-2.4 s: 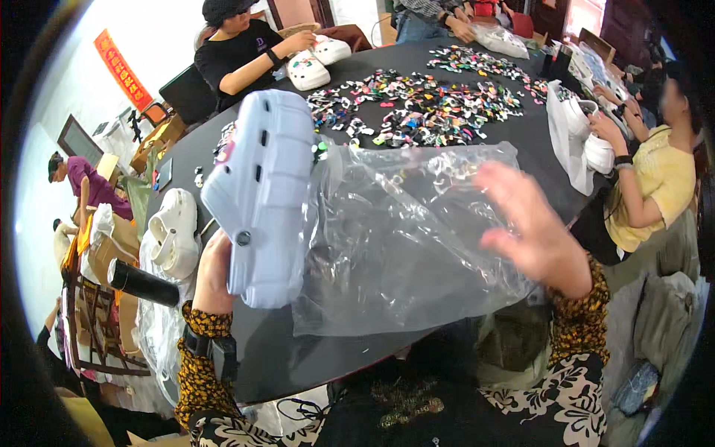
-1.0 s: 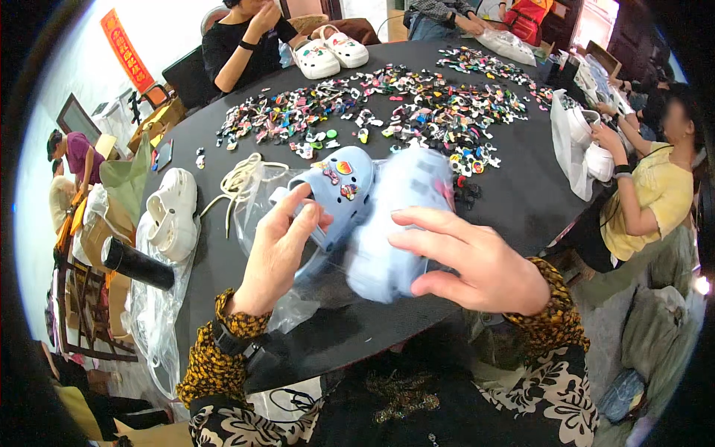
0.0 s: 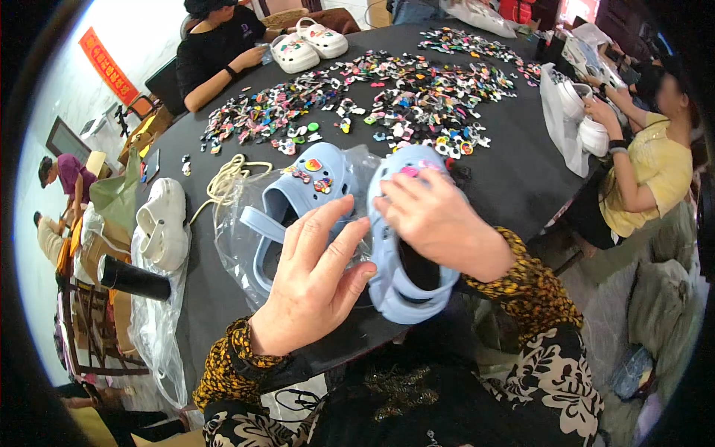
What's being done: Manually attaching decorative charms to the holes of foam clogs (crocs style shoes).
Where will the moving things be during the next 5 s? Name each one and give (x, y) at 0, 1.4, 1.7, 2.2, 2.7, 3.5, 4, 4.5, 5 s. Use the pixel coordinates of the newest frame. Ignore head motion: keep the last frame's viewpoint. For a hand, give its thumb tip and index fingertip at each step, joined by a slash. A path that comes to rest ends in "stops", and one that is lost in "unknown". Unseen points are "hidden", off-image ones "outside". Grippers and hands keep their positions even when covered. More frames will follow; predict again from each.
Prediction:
light blue foam clog: (408, 235) (361, 239) (372, 232) (360, 235) (363, 241) (371, 242) (365, 241) (371, 230) (363, 231)
black and yellow figure charm: hidden (391, 208) (391, 209) (389, 211) (403, 228) hidden hidden (436, 149) hidden
left hand: (363, 269)/(367, 225) (325, 235)/(357, 209) (355, 241)/(354, 227) (394, 263)/(378, 252) (407, 285)/(396, 271) (403, 294)/(390, 283) (395, 288)/(382, 281) (394, 264)/(378, 259) (392, 262)/(378, 255)
right hand: (396, 222)/(387, 201) (420, 220)/(404, 208) (417, 220)/(399, 207) (415, 213)/(401, 201) (404, 221)/(395, 206) (368, 228)/(392, 231) (369, 221)/(396, 228) (434, 151)/(448, 169) (403, 175)/(406, 173)

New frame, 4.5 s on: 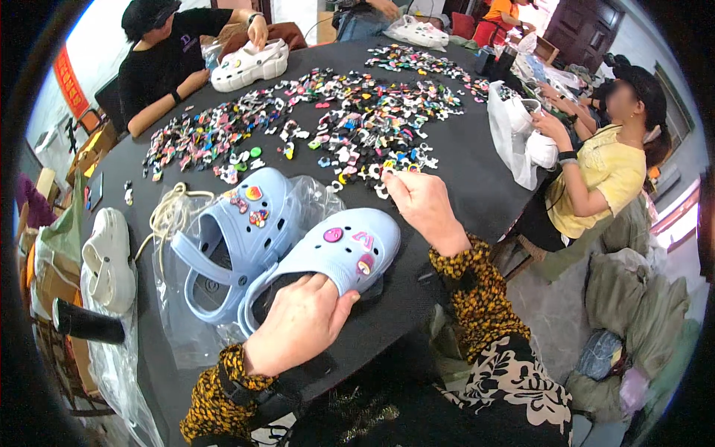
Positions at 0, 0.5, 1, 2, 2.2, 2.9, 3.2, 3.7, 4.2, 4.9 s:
light blue foam clog: (324, 266) (316, 268) (300, 275) (307, 268) (299, 267) (309, 261) (319, 261) (315, 265) (304, 276) (311, 272)
left hand: (351, 300)/(334, 295) (349, 297)/(333, 291) (358, 298)/(338, 292) (347, 291)/(327, 290) (349, 290)/(328, 290) (345, 288)/(322, 295) (344, 285)/(322, 294) (346, 291)/(325, 292) (343, 295)/(328, 293) (345, 297)/(328, 295)
right hand: (384, 178)/(398, 196) (355, 208)/(358, 205) (320, 228)/(345, 233) (346, 208)/(353, 207) (327, 247)/(336, 241) (324, 258)/(350, 255) (358, 189)/(373, 200) (327, 191)/(342, 194) (285, 238)/(307, 236) (290, 242)/(311, 241)

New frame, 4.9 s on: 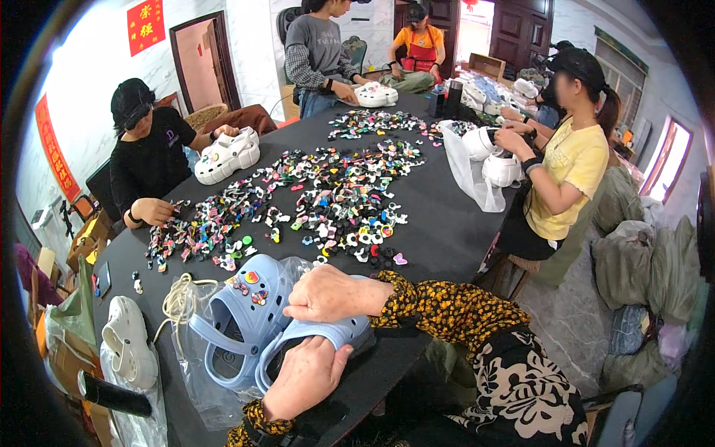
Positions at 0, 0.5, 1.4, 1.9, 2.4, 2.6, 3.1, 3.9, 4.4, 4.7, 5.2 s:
light blue foam clog: (313, 335) (311, 330) (306, 356) stops
light blue foam clog: (244, 318) (244, 318) (242, 323) (256, 319) (250, 318) (236, 328) (235, 319) (225, 333) (232, 316) (229, 311) (231, 317)
pink cartoon charm: (241, 288) (241, 288) (241, 288) (241, 288) (241, 288) (241, 288) (241, 288) (215, 251) (199, 223) hidden hidden
left hand: (345, 351)/(332, 351) (348, 343)/(329, 349) (213, 315)/(211, 291) (249, 312)/(237, 322) (249, 305)/(241, 311) (236, 307)/(226, 314) (225, 300)/(221, 313) (223, 305)/(218, 317) (223, 303)/(224, 299) (224, 303)/(219, 305) (231, 306)/(224, 309)
right hand: (291, 313)/(309, 309) (302, 281)/(319, 278) (226, 266)/(228, 265) (230, 274)/(236, 272) (215, 275)/(228, 267) (192, 271)/(213, 263) (176, 257)/(201, 254) (199, 288)/(216, 279) (189, 259)/(208, 250) (215, 260)/(232, 246) (219, 261)/(238, 256)

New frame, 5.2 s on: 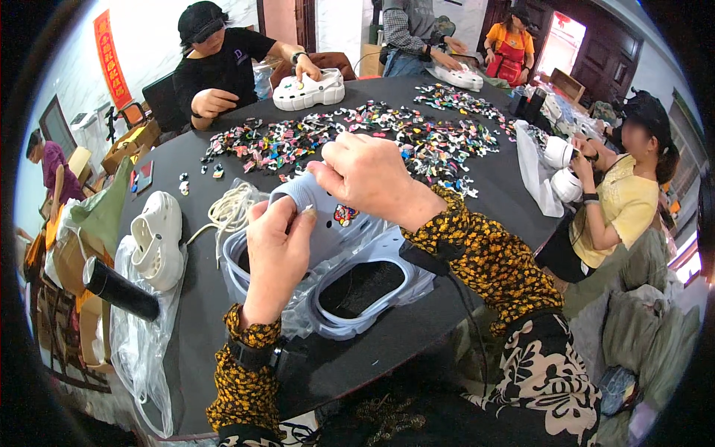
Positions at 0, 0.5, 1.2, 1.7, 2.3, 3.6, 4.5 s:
light blue foam clog: (313, 223) (303, 235) (305, 225) (312, 223) (326, 213) (321, 189) (319, 232)
red and blue cartoon charm: (345, 213) (345, 213) (345, 213) (345, 213) hidden hidden (461, 261)
left hand: (309, 215)/(300, 217) (285, 214)/(283, 223) (297, 218)/(283, 226) (304, 215)/(296, 221) (282, 214)/(286, 208) (250, 208)/(260, 196) (282, 236)/(287, 224)
right hand: (315, 166)/(336, 167) (312, 190)/(327, 190) (410, 202)/(419, 206) (387, 181)/(395, 179) (296, 214)/(316, 202) (273, 240)/(303, 229) (465, 220)/(461, 243)

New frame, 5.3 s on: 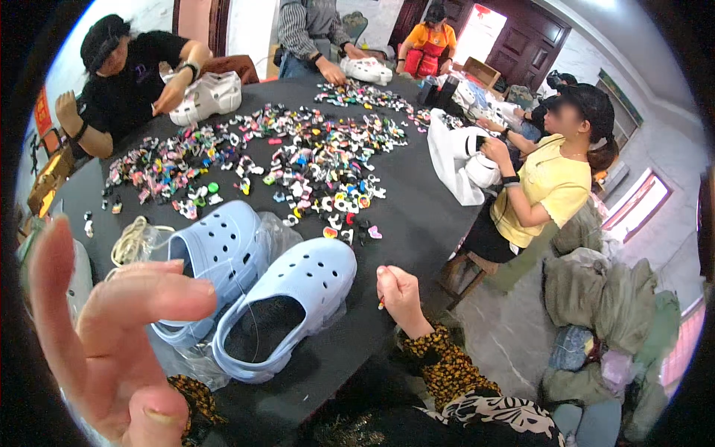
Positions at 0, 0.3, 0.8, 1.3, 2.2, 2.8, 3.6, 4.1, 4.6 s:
left hand: (154, 406)/(78, 197) (161, 393)/(144, 329) (140, 370)/(132, 337) (179, 378)/(164, 355) (192, 388)/(152, 207) (214, 374)/(226, 271) outside outside outside
right hand: (381, 267)/(383, 289) (388, 267)/(390, 290) (387, 270)/(390, 292) (389, 255)/(389, 278) (371, 266)/(371, 263) (355, 289)/(356, 275) (361, 283)/(363, 274) (363, 282)/(365, 274) (367, 276)/(369, 266)

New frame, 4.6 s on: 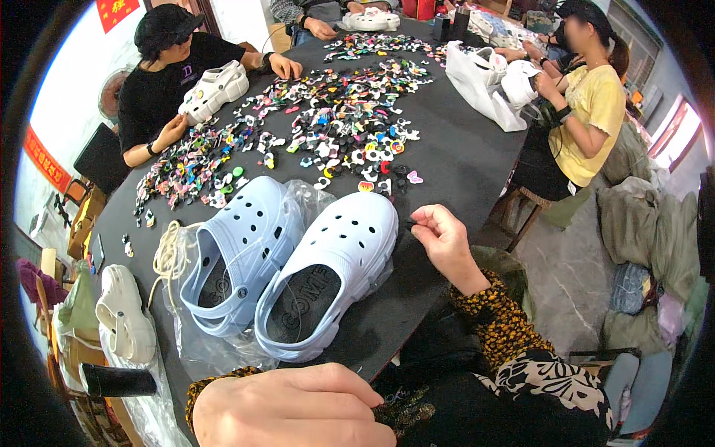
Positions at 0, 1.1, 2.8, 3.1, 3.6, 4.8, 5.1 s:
red and blue cartoon charm: hidden hidden (427, 214) (377, 194) (342, 214) (341, 224) (347, 221)
left hand: outside (280, 346)/(330, 299) (218, 266)/(252, 260) (319, 281)/(321, 295) (365, 289)/(346, 278) (369, 296)/(357, 267) (371, 294)/(357, 273)
right hand: (414, 229)/(414, 217) (410, 233)/(413, 226) (432, 214)/(432, 206) (388, 193)/(381, 186) (353, 210)/(347, 210) (380, 228)/(353, 227) (382, 237)/(356, 230)

